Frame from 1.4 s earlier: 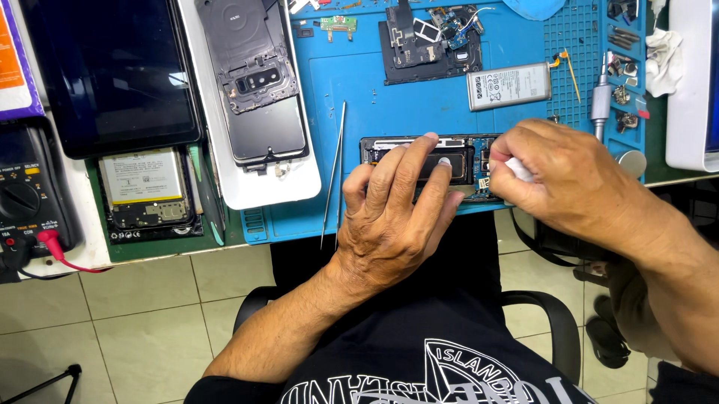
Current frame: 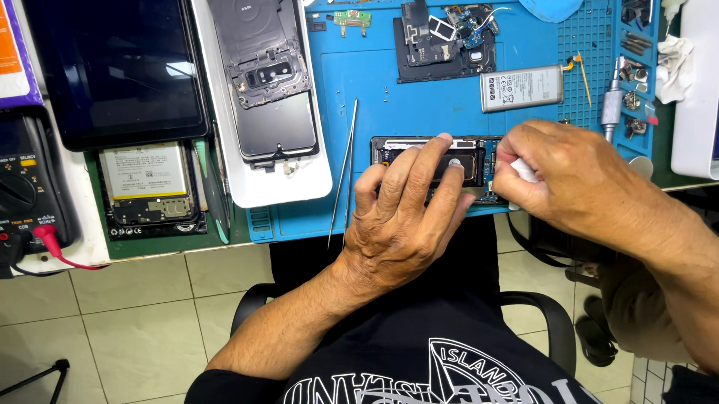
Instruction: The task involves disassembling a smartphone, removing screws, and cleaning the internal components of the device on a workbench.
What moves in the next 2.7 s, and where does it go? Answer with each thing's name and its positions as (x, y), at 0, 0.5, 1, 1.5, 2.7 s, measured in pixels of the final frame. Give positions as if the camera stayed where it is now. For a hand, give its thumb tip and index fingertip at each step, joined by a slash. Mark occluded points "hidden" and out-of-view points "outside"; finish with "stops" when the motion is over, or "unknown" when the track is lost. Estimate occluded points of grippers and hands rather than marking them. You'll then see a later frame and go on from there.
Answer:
crumpled white tissue: (524, 171) (523, 172) (538, 165) (536, 169) (554, 195)
left hand: (469, 188)/(455, 166) (469, 188)/(455, 166) (468, 188)/(453, 169) (469, 188)/(455, 169) (466, 210)/(446, 138)
right hand: (509, 170)/(521, 171) (509, 168)/(518, 171) (520, 161)/(524, 162) (515, 167)/(523, 168) (557, 164)/(555, 166)

